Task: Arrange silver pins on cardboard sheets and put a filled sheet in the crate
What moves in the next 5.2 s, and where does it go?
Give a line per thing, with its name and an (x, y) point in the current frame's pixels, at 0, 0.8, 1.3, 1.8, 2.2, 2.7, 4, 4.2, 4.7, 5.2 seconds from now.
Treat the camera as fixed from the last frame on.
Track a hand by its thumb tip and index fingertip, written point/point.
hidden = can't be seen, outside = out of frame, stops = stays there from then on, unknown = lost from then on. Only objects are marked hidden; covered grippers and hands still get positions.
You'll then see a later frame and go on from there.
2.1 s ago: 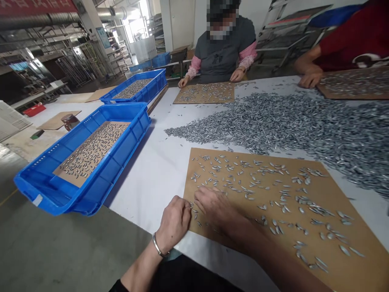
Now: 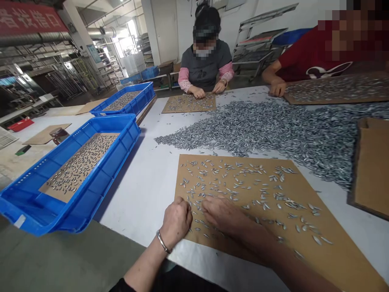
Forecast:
left hand: (186, 210)/(190, 215) (187, 203)/(189, 207) (183, 199)/(186, 205) (181, 202)/(185, 209) (184, 202)/(187, 208) (194, 203)/(196, 209) (198, 205)/(199, 209) (199, 203)/(201, 208) (198, 205)/(201, 211) (181, 196)/(184, 201)

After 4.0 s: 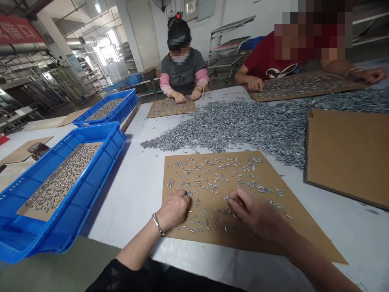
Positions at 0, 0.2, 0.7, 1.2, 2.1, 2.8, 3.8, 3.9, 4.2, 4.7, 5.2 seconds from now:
left hand: (185, 204)/(187, 208) (186, 202)/(188, 207) (185, 205)/(188, 210) (168, 198)/(172, 202) (181, 202)/(182, 209) (179, 199)/(183, 204) (186, 197)/(188, 203) (187, 200)/(189, 206) (184, 196)/(187, 201) (169, 193)/(173, 197) (176, 194)/(179, 197)
right hand: (231, 198)/(234, 206) (240, 213)/(237, 217) (217, 197)/(218, 206) (199, 204)/(198, 212) (190, 197)/(189, 203) (221, 194)/(226, 204) (202, 195)/(201, 200) (203, 196)/(203, 203) (203, 190)/(203, 196) (205, 189)/(203, 195) (199, 190)/(201, 195)

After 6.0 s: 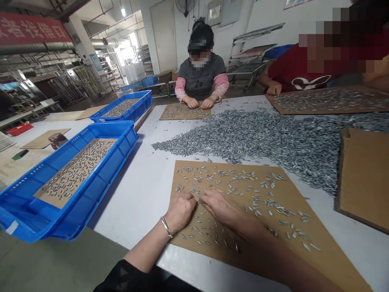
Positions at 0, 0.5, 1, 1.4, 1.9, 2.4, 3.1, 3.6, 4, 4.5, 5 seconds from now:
left hand: (192, 204)/(192, 211) (179, 199)/(182, 204) (180, 202)/(182, 206) (180, 203)/(183, 206) (182, 198)/(185, 201) (178, 198)/(181, 202) (174, 205)/(177, 208) (174, 208)/(177, 211) (173, 204)/(172, 209) (172, 199)/(172, 205) (173, 196)/(175, 200)
right hand: (205, 200)/(206, 208) (201, 200)/(203, 205) (203, 195)/(207, 201) (201, 199)/(203, 204) (200, 199)/(204, 205) (198, 198)/(202, 203) (202, 199)/(206, 206) (206, 201)/(208, 207) (210, 194)/(216, 203) (197, 197)/(201, 203) (192, 197)/(195, 202)

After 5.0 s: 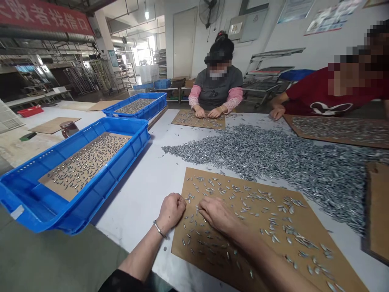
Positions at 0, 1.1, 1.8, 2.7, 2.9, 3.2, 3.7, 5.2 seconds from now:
right hand: (202, 207)/(203, 212) (205, 206)/(206, 211) (192, 199)/(194, 203) (196, 204)/(196, 209) (196, 205)/(197, 212) (205, 198)/(206, 205) (195, 207)/(195, 212) (197, 196)/(199, 202)

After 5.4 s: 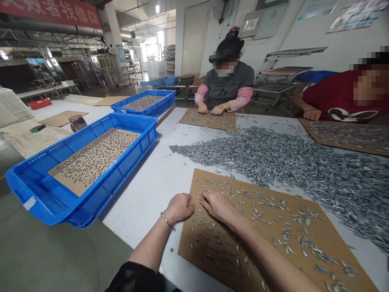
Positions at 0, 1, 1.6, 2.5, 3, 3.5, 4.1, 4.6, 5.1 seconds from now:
left hand: (189, 207)/(193, 209) (192, 199)/(196, 202) (192, 199)/(195, 203) (191, 194)/(193, 199) (207, 196)/(208, 201) (211, 202)/(207, 200) (196, 188)/(197, 193) (197, 193)/(197, 197) (191, 186)/(192, 190)
right hand: (203, 200)/(204, 204) (213, 200)/(215, 208) (213, 205)/(214, 212) (222, 206)/(225, 215) (218, 198)/(219, 204) (226, 203)/(228, 210) (215, 200)/(216, 206) (212, 200)/(213, 206) (223, 203)/(224, 208)

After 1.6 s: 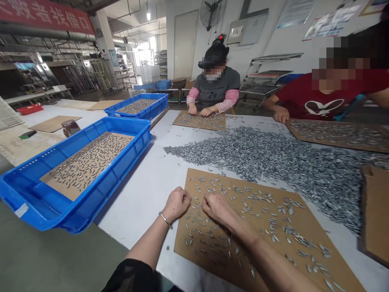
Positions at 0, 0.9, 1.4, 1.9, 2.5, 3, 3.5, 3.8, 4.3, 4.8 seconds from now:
left hand: (187, 199)/(190, 202) (185, 193)/(187, 198) (200, 195)/(201, 199) (204, 200)/(201, 199) (190, 187)/(191, 193) (191, 193)/(191, 196) (185, 185)/(186, 190) (184, 186)/(185, 190) (199, 189)/(196, 190) (196, 193)/(199, 194)
right hand: (206, 203)/(208, 210) (215, 203)/(218, 211) (211, 196)/(212, 202) (218, 200)/(220, 207) (208, 198)/(209, 203) (205, 199)/(207, 204) (215, 200)/(217, 206) (213, 199)/(216, 205) (210, 191)/(212, 196) (210, 191)/(211, 197)

